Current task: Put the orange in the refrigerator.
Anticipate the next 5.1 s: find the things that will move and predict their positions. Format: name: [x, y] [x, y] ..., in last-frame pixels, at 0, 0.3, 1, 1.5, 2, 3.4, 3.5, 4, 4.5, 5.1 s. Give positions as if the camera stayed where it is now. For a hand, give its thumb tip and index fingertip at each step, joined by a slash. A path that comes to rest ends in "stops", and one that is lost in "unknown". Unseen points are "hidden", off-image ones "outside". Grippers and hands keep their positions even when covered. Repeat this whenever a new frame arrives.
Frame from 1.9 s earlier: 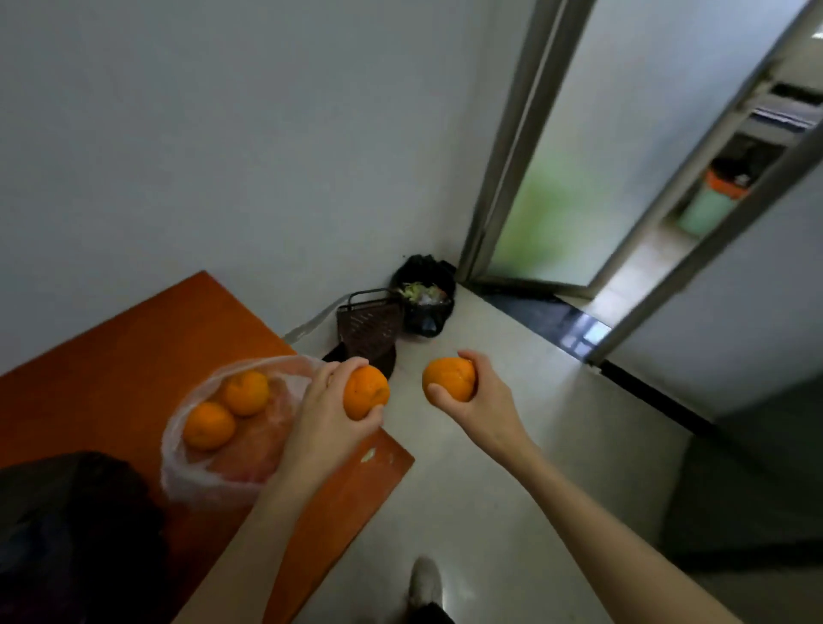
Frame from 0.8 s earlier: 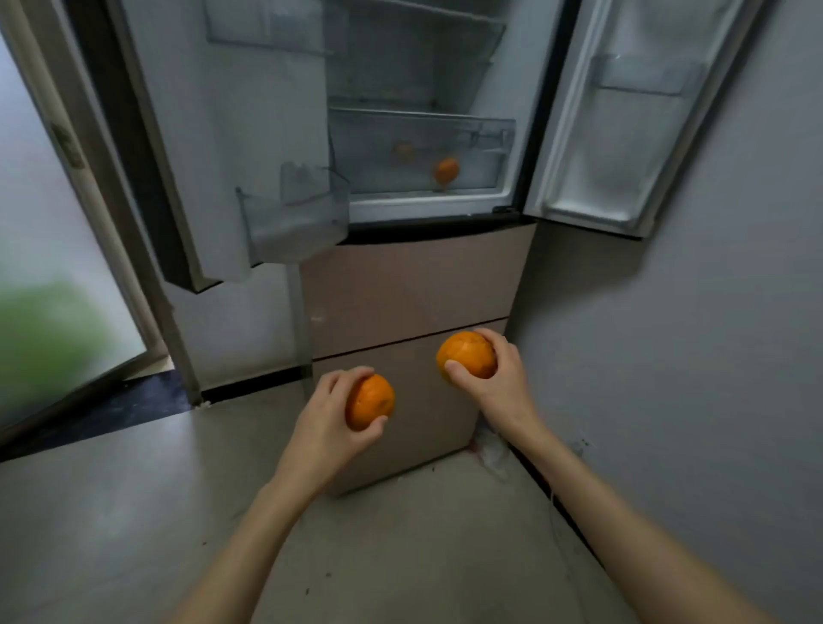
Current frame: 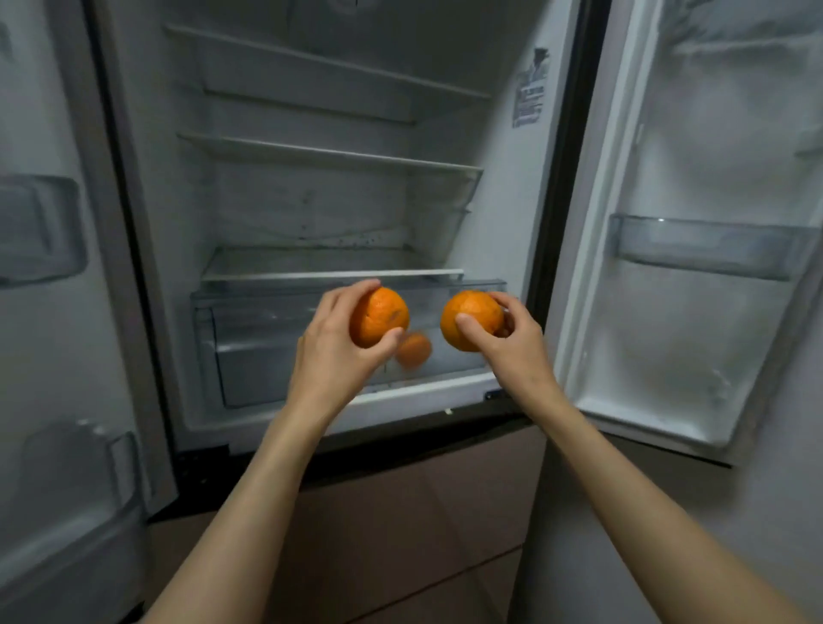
orange: [379, 316] [372, 242] [356, 351] stops
orange: [471, 319] [426, 253] [333, 309] stops
left hand: [402, 331]/[379, 281] [388, 254]/[374, 213] [375, 268]/[364, 296] [370, 285]/[359, 270] [337, 472]/[316, 421] unknown
right hand: [456, 315]/[478, 290] [420, 242]/[440, 222] [393, 275]/[415, 290] [405, 287]/[399, 272] [357, 444]/[347, 389] unknown

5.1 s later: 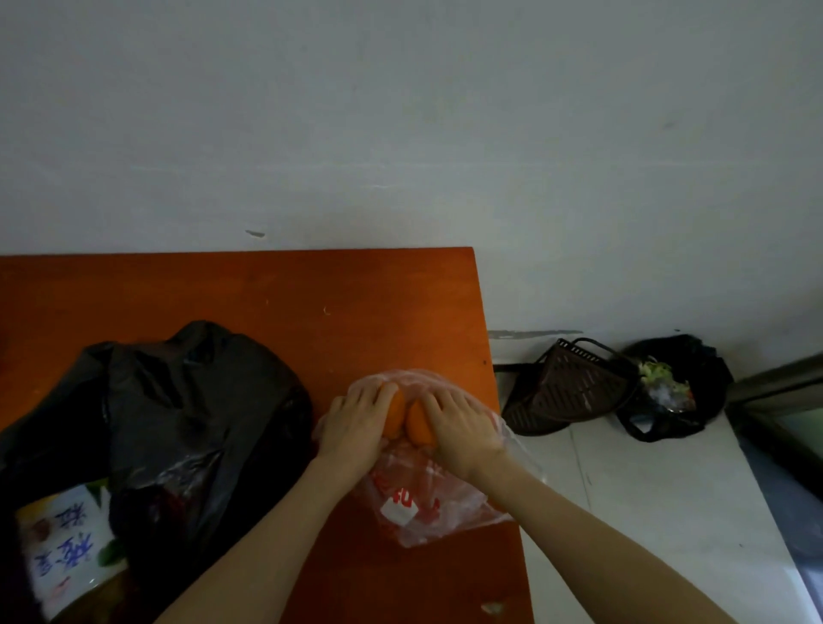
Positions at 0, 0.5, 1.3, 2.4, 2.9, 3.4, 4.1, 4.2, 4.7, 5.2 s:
orange: [391, 412] [388, 389] [378, 401] hidden hidden hidden hidden hidden hidden hidden
orange: [423, 421] [429, 412] [472, 487] hidden hidden hidden hidden hidden hidden hidden
left hand: [385, 428]/[395, 379] [410, 415]/[400, 355] [387, 467]/[380, 362] unknown
right hand: [422, 442]/[417, 387] [418, 430]/[423, 370] [438, 497]/[501, 425] unknown

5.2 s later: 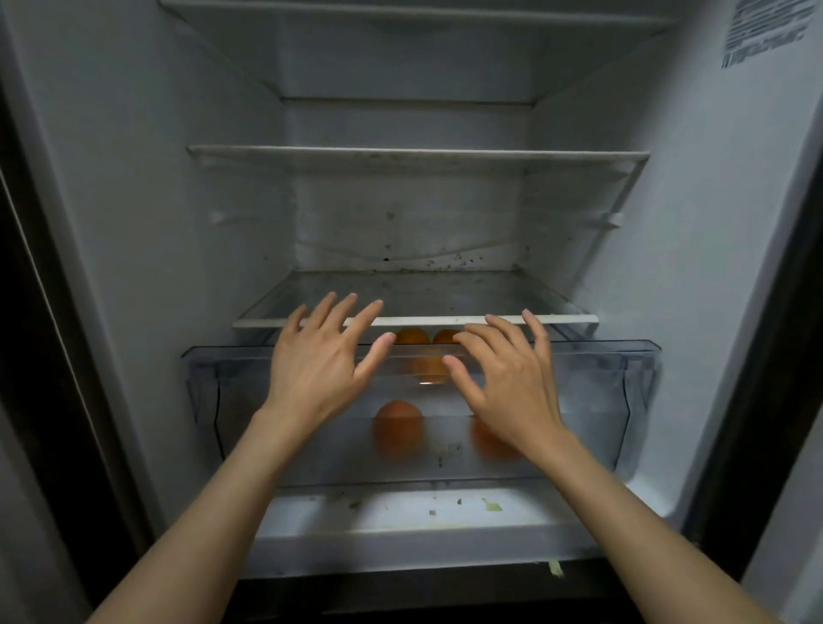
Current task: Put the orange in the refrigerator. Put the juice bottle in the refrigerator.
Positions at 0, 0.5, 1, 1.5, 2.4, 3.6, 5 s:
clear plastic fridge drawer: [422, 414] [417, 380] [436, 386] [436, 386] hidden hidden hidden
left hand: [388, 337]/[376, 305] [383, 349]/[376, 332] [386, 406]/[378, 353] outside unknown
right hand: [450, 352]/[460, 344] [446, 360]/[458, 334] [438, 381]/[451, 328] outside/[354, 579] unknown

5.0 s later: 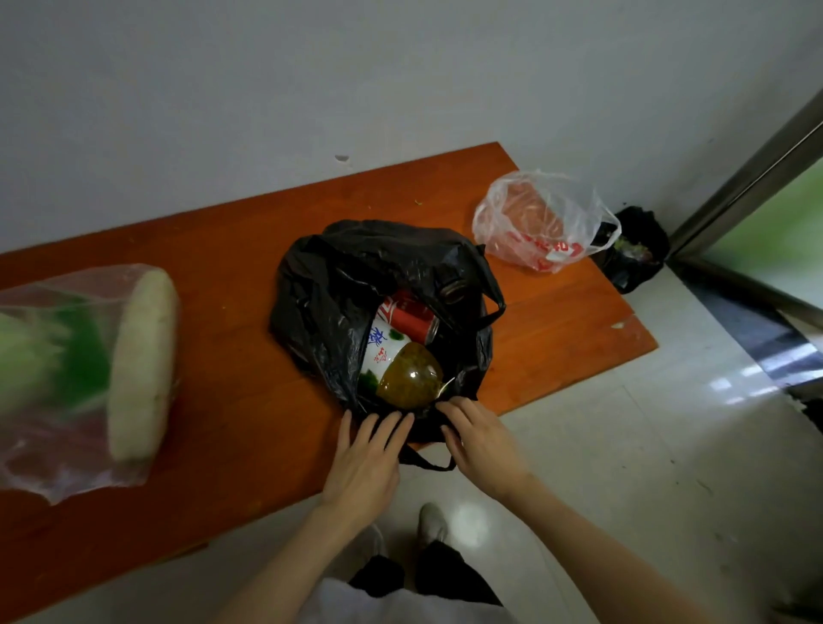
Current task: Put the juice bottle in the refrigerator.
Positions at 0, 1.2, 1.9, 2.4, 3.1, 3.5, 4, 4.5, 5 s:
large juice bottle with yellow cap: [399, 364] [399, 364] [384, 363] [314, 301] [295, 305] [295, 274] [592, 171] hidden hidden
left hand: [388, 484]/[402, 421] [423, 420]/[422, 407] [376, 426]/[396, 329] [339, 324]/[275, 262] [295, 331]/[253, 269] [284, 297]/[255, 221] outside unknown
right hand: [442, 424]/[436, 407] [469, 391]/[459, 384] [421, 396]/[435, 370] [323, 249]/[320, 222] [303, 349]/[314, 276] [295, 318]/[313, 255] [663, 242]/[625, 129] unknown

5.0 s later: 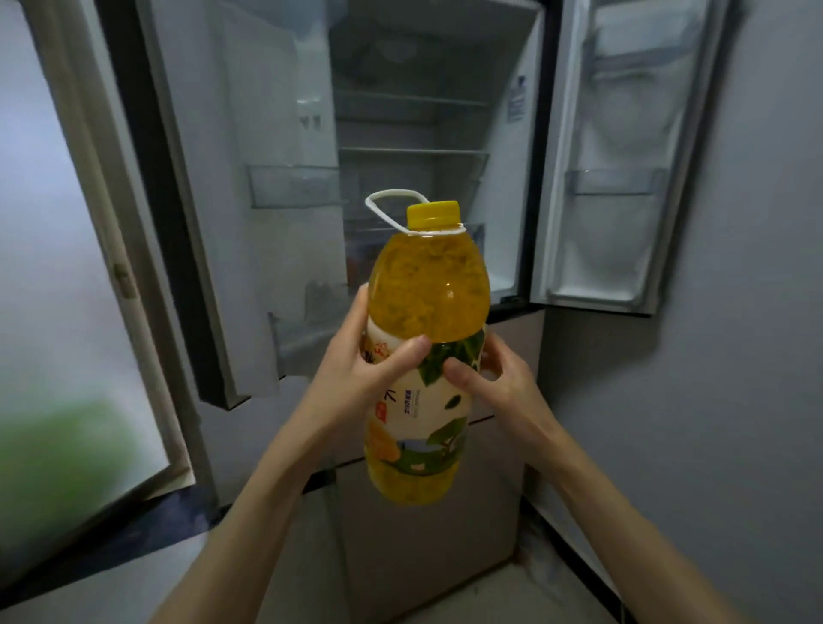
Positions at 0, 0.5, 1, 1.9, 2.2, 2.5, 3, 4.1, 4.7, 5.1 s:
large juice bottle with yellow cap: [423, 354] [482, 212] [485, 154] [439, 98] [424, 104] [421, 121] [418, 125] [395, 133] [437, 128] [437, 128]
left hand: [437, 342]/[414, 278] [494, 216]/[480, 161] [488, 167]/[483, 116] [436, 119]/[432, 65] [418, 125]/[412, 72] [410, 146]/[410, 95] [409, 142]/[404, 103] [383, 123]/[381, 122] [417, 161]/[415, 128] [429, 214]/[416, 185]
right hand: [442, 368]/[438, 319] [481, 233]/[495, 204] [482, 179]/[491, 142] [433, 124]/[450, 84] [419, 131]/[435, 91] [427, 141]/[429, 103] [424, 123]/[421, 109] [398, 133]/[396, 129] [428, 169]/[427, 133] [428, 240]/[424, 200]

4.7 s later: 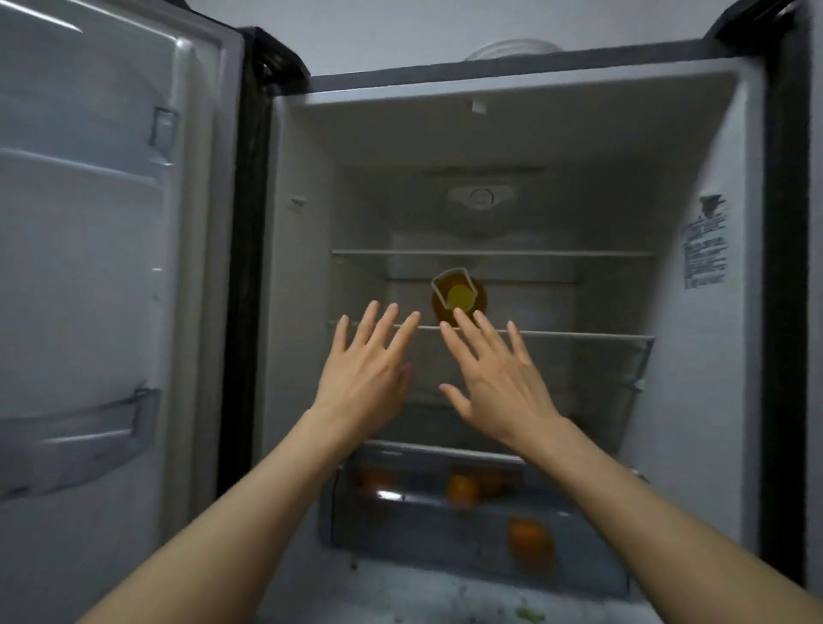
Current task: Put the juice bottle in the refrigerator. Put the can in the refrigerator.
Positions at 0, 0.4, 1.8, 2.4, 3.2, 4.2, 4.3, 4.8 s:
left hand: [414, 360]/[416, 301] [245, 554]/[248, 452] unknown
right hand: [437, 376]/[444, 309] [279, 609]/[317, 477] unknown

